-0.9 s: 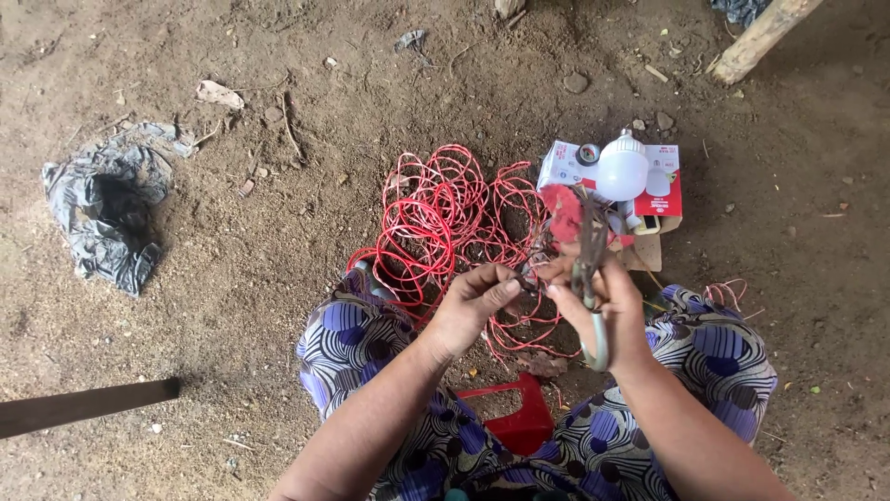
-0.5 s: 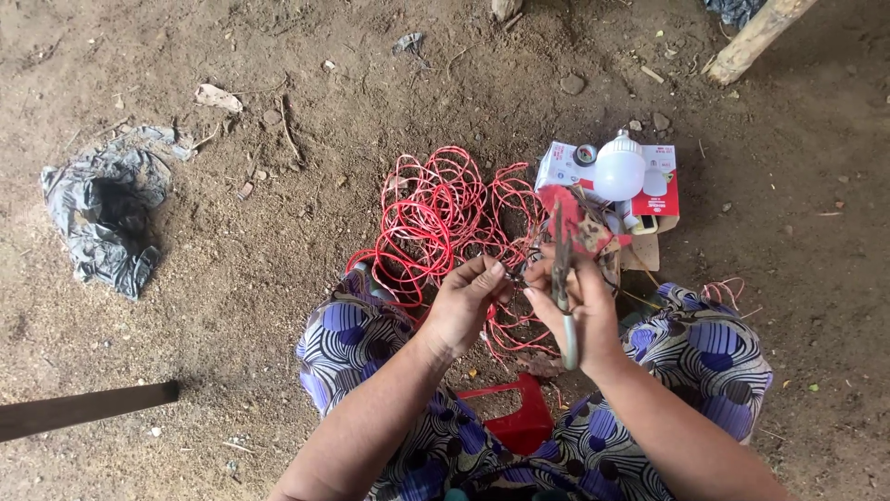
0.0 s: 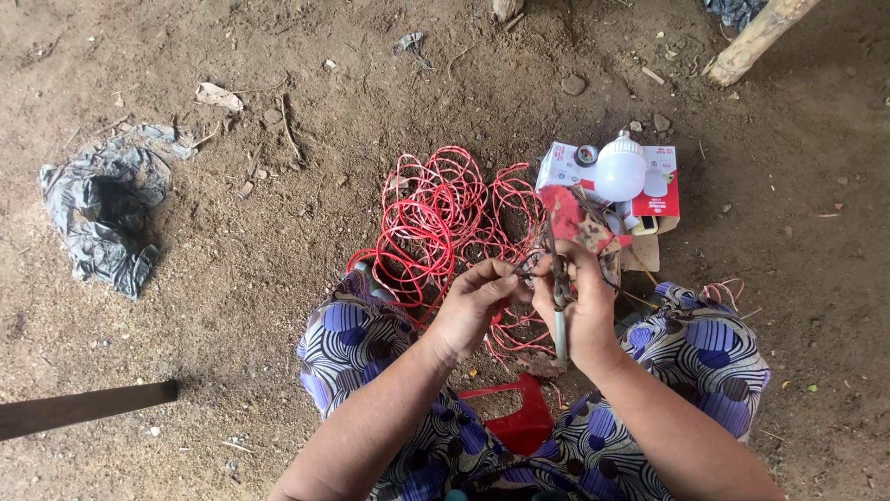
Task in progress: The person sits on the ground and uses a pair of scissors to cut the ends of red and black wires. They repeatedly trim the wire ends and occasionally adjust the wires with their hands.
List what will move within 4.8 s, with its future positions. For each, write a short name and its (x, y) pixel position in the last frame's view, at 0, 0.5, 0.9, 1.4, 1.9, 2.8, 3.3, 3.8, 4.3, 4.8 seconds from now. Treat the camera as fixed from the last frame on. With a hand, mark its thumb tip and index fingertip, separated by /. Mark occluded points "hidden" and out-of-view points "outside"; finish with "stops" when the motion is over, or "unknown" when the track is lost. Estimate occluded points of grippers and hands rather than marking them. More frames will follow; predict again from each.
scissors with grey-green handles: (559, 289) (548, 284) (551, 283) (562, 282) (552, 287) (529, 328) (539, 327) (532, 325) stops
thin black and red wire: (524, 273) (517, 270) (526, 274) (526, 272) (510, 265) (464, 243) (480, 243) (480, 242) (485, 249) (486, 252)
left hand: (518, 276)/(519, 279) (508, 272)/(514, 271) (525, 281)/(521, 278) (515, 275)/(523, 267) (494, 263)/(505, 267) (445, 237)/(459, 251) (463, 238)/(478, 255) (469, 242)/(477, 260) (482, 259)/(487, 274) (487, 266)/(488, 283)
right hand: (540, 278)/(554, 247) (531, 274)/(543, 241) (537, 273)/(548, 242) (542, 273)/(550, 236) (533, 274)/(544, 240) (561, 336)/(503, 351) (570, 331)/(512, 347) (563, 334)/(503, 339) (564, 352)/(502, 340) (573, 346)/(503, 339)

